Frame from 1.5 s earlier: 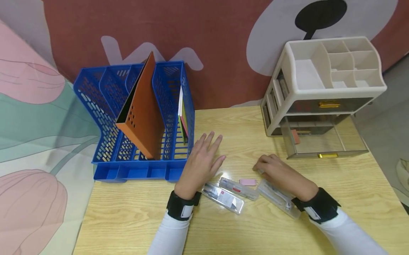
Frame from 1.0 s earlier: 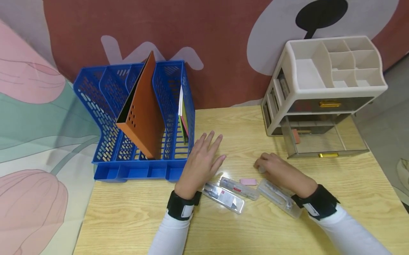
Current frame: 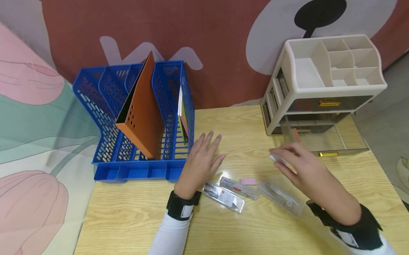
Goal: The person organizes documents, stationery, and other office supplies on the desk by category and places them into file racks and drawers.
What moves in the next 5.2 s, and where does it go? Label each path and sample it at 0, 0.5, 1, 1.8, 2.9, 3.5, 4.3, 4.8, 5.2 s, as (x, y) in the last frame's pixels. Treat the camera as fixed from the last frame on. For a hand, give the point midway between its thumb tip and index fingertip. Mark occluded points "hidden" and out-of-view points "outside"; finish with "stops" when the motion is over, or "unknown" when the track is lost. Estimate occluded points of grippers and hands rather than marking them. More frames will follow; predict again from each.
white eraser: (276, 159) (310, 132) (308, 130) (304, 129) (307, 133) stops
right hand: (275, 158) (308, 132) (309, 131) (304, 131) (303, 135) (268, 150) (242, 179) (243, 181) (244, 182)

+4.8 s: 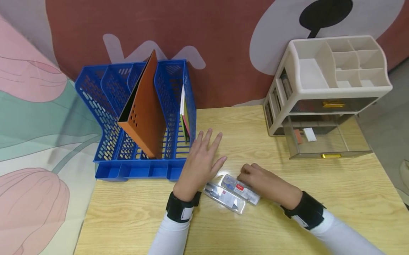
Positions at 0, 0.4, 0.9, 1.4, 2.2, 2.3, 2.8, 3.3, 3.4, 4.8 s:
pink eraser: hidden hidden hidden (279, 158) (334, 133) (334, 132) (329, 130) (327, 130) (327, 131) (343, 124)
left hand: (226, 146) (228, 148) (231, 156) (232, 162) (228, 166) (228, 167) (228, 169) (227, 168) (227, 168) (227, 162)
right hand: (244, 182) (245, 182) (253, 171) (279, 160) (327, 133) (327, 132) (324, 130) (323, 128) (323, 128) (363, 159)

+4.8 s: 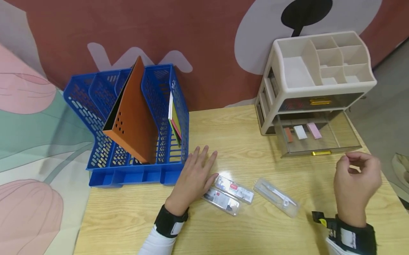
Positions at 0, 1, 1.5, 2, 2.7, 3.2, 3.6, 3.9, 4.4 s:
translucent divided drawer with gold handle: (317, 136) (317, 135) (313, 127) (309, 121) (307, 116) stops
right hand: (352, 155) (329, 152) (324, 139) (318, 126) (313, 117) unknown

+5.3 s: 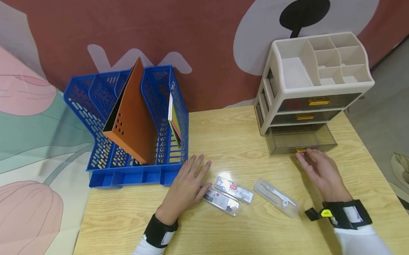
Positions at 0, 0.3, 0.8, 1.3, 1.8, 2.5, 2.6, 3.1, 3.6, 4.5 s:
clear case with silver compass: (276, 198) (276, 198) (276, 198) (276, 198) (275, 195) (272, 183) (270, 181) (279, 161) (287, 148) (286, 139)
left hand: (212, 174) (212, 174) (213, 174) (218, 174) (219, 172) (225, 170) (226, 170) (224, 168) (221, 169) (217, 170)
right hand: (310, 150) (312, 158) (311, 164) (282, 176) (272, 191) (271, 181) (271, 179) (282, 163) (292, 150) (290, 138)

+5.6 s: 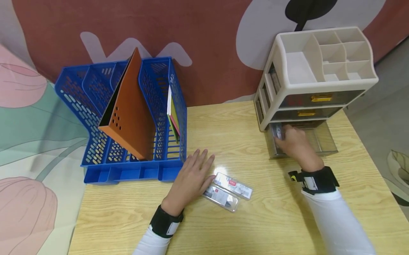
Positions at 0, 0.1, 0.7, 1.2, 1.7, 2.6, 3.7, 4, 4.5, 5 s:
clear case with blue compass and red label: (233, 186) (233, 186) (233, 186) (233, 186) (232, 186) (238, 156) (229, 155) (230, 151) (232, 149) (247, 148)
left hand: (216, 167) (216, 167) (215, 167) (217, 168) (217, 165) (216, 156) (223, 144) stops
right hand: (282, 134) (282, 134) (255, 157) (241, 179) (237, 186) (244, 161) (241, 157) (238, 154) (237, 156) (254, 156)

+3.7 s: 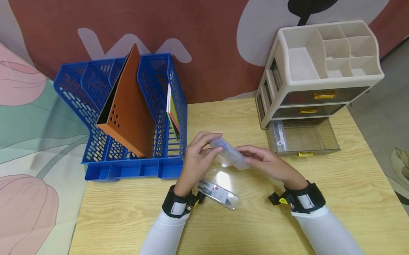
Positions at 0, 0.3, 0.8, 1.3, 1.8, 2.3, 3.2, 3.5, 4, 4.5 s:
clear case with blue compass and red label: (229, 153) (230, 149) (232, 147) (248, 146) (279, 140) (302, 137) (297, 132) (293, 135) stops
left hand: (223, 142) (221, 140) (224, 140) (223, 142) (216, 145) (215, 155) (219, 166) (224, 177) (218, 191) (214, 186)
right hand: (241, 155) (238, 152) (237, 154) (255, 154) (287, 149) (309, 147) (301, 132) (296, 133) stops

